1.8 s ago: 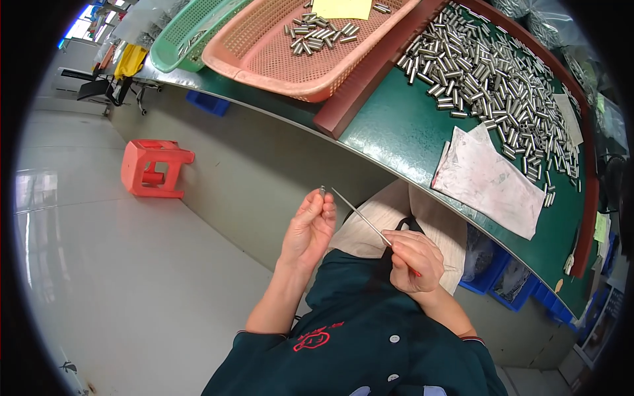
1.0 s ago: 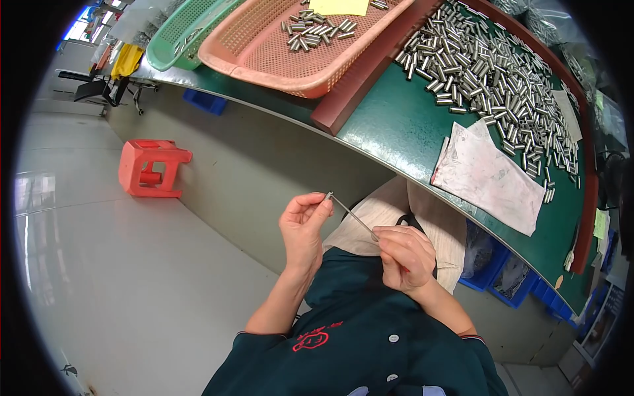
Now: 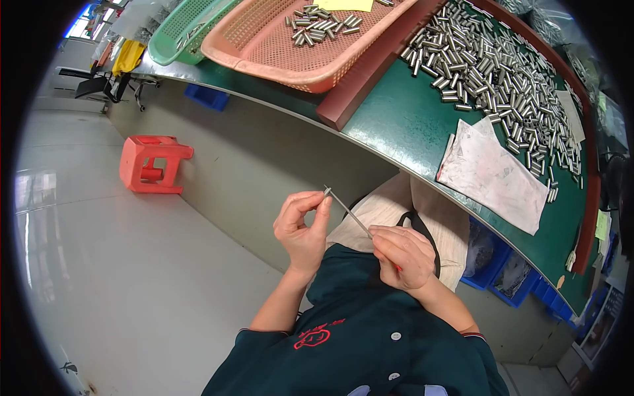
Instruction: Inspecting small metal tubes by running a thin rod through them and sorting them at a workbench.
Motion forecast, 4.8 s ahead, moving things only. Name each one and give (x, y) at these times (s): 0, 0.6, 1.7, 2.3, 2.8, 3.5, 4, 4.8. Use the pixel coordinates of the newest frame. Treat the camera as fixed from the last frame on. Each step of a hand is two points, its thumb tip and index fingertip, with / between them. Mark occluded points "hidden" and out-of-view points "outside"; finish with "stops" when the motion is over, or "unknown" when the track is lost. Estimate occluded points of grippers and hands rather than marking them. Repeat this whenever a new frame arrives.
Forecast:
thin metal rod with red handle: (363, 228) (373, 231) (360, 236) (370, 223) (381, 222) (383, 221) (381, 223) (367, 230)
small steel tube: (327, 192) (320, 191) (314, 193) (322, 199) (321, 200) (325, 204) (328, 204) (318, 197)
left hand: (325, 201)/(320, 197) (316, 198)/(311, 193) (311, 202)/(307, 197) (317, 206)/(312, 200) (316, 206)/(312, 199) (319, 209)/(317, 202) (320, 208)/(322, 202) (309, 201)/(313, 196)
right hand: (368, 248)/(375, 239) (380, 251)/(388, 244) (377, 260)/(374, 257) (382, 238)/(385, 236) (394, 232)/(397, 231) (403, 228)/(403, 226) (398, 232)/(398, 230) (378, 247)/(382, 245)

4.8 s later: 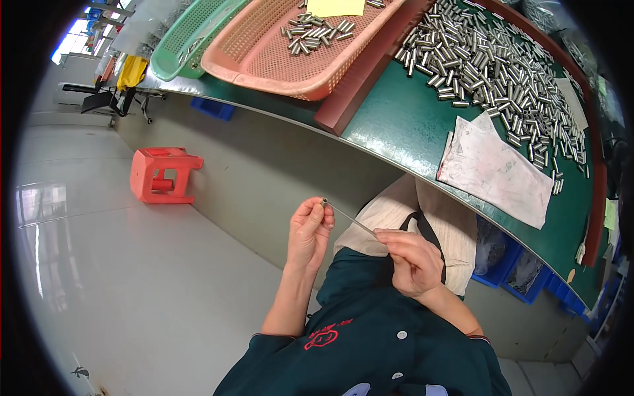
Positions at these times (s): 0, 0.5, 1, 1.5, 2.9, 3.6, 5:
thin metal rod with red handle: (371, 233) (383, 216) (366, 228) (366, 232) (359, 237) (516, 211) (551, 199)
small steel tube: (324, 202) (316, 197) (324, 209) (328, 209) (325, 205) (279, 187) (478, 180)
left hand: (316, 207)/(319, 201) (307, 201)/(313, 197) (314, 212)/(319, 205) (320, 212)/(323, 207) (314, 213)/(318, 205) (270, 191)/(273, 183) (475, 171)/(471, 168)
right hand: (383, 249)/(386, 246) (400, 230)/(404, 228) (376, 238)/(381, 236) (370, 245)/(377, 240) (375, 258)/(378, 248) (543, 256)/(541, 245) (560, 220)/(560, 211)

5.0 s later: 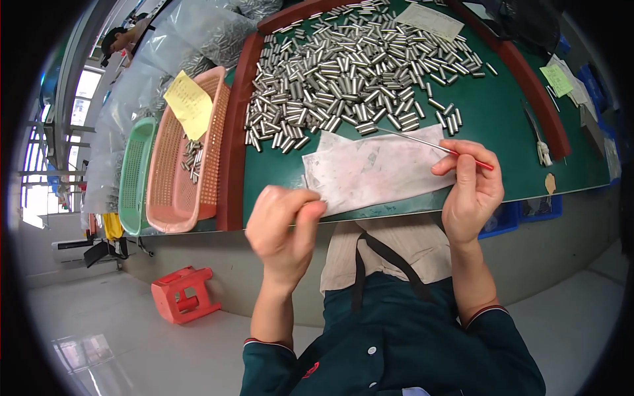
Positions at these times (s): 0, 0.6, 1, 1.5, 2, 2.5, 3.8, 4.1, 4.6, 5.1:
thin metal rod with red handle: (436, 147) (447, 141) (443, 136) (446, 137) (445, 139) (444, 141) (431, 160) (431, 158) (305, 269) (294, 271)
small steel tube: (321, 204) (264, 250) (277, 250) (284, 247) (288, 250) (289, 251) hidden hidden hidden hidden
small steel tube: hidden hidden hidden hidden hidden hidden (342, 128) (322, 150) (284, 258) (284, 261)
left hand: (310, 202)/(308, 200) (250, 249)/(265, 254) (263, 242)/(277, 254) (272, 240)/(285, 254) (291, 248)/(295, 246) (298, 248)/(301, 246) (338, 131)/(332, 129) (318, 163)/(312, 159) (278, 262)/(282, 258) (277, 265)/(281, 262)
right hand: (465, 157)/(456, 148) (482, 153)/(466, 140) (485, 152)/(469, 139) (485, 150)/(468, 139) (484, 151)/(468, 139) (480, 153)/(465, 140) (456, 170)/(453, 161) (458, 166)/(454, 158) (320, 281)/(312, 274) (305, 280)/(303, 275)

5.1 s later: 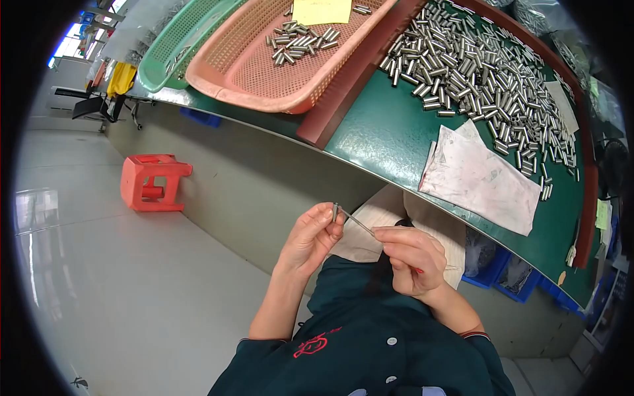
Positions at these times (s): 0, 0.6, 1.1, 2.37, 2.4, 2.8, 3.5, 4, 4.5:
thin metal rod with red handle: (377, 237) (378, 239) (367, 249) (359, 239) (360, 239) (362, 239) (365, 239) (367, 243) (367, 244)
small steel tube: (335, 212) (334, 220) (311, 210) (319, 208) (320, 208) (322, 204) (323, 211) stops
left hand: (326, 212)/(330, 210) (327, 220)/(336, 217) (309, 217)/(310, 213) (319, 216)/(317, 210) (320, 216)/(318, 210) (317, 212)/(319, 205) (316, 215)/(319, 208) (318, 221)/(318, 214) (318, 220)/(317, 213)
right hand: (387, 253)/(387, 246) (382, 253)/(389, 244) (375, 275)/(386, 260) (367, 255)/(372, 250) (368, 254)/(373, 249) (368, 252)/(373, 248) (376, 258)/(381, 250) (370, 257)/(378, 252) (381, 257)/(384, 251)

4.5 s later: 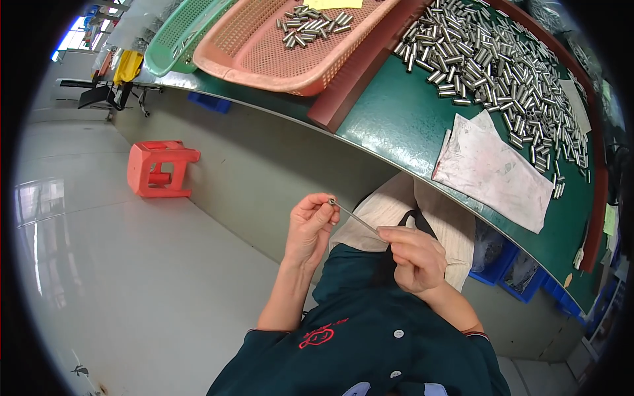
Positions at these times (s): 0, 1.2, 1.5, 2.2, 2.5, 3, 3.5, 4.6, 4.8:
thin metal rod with red handle: (377, 233) (396, 230) (371, 233) (379, 245) (363, 231) (392, 247) (539, 207) (531, 205) (532, 202)
small steel tube: (332, 202) (315, 199) (331, 203) (336, 206) (325, 196) (291, 181) (455, 174) (352, 189) (329, 193)
left hand: (327, 207)/(326, 199) (305, 202)/(305, 195) (322, 208)/(319, 200) (332, 211)/(327, 205) (315, 204)/(312, 198) (286, 187)/(285, 181) (457, 176)/(454, 164) (341, 189)/(349, 182) (318, 191)/(324, 187)
right hand: (391, 247)/(394, 241) (418, 251)/(421, 241) (384, 254)/(389, 244) (369, 263)/(387, 249) (367, 254)/(371, 244) (388, 279)/(410, 266) (554, 234)/(553, 223) (554, 230)/(551, 219) (557, 230)/(552, 216)

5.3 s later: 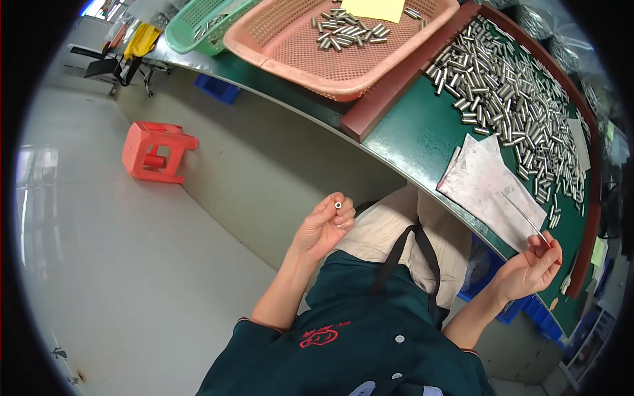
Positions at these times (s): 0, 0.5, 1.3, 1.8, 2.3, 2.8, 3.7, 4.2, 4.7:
thin metal rod with red handle: (533, 226) (537, 227) (493, 248) (402, 230) (412, 226) (405, 230) (418, 233) (435, 245) (523, 255)
small steel tube: (338, 205) (339, 198) (343, 204) (351, 212) (350, 215) (347, 214) (350, 216) (356, 218) (370, 220)
left hand: (330, 203)/(334, 203) (329, 197)/(335, 199) (331, 199)/(340, 206) (337, 206)/(348, 215) (338, 205)/(347, 221) (337, 203)/(345, 223) (353, 218)/(351, 213) (360, 223)/(358, 215) (372, 223)/(371, 216)
right hand: (556, 256)/(550, 242) (559, 255)/(553, 240) (535, 285)/(527, 264) (429, 241)/(427, 234) (442, 246)/(440, 236) (432, 243)/(430, 236) (447, 251)/(444, 240) (468, 270)/(464, 254) (541, 293)/(541, 276)

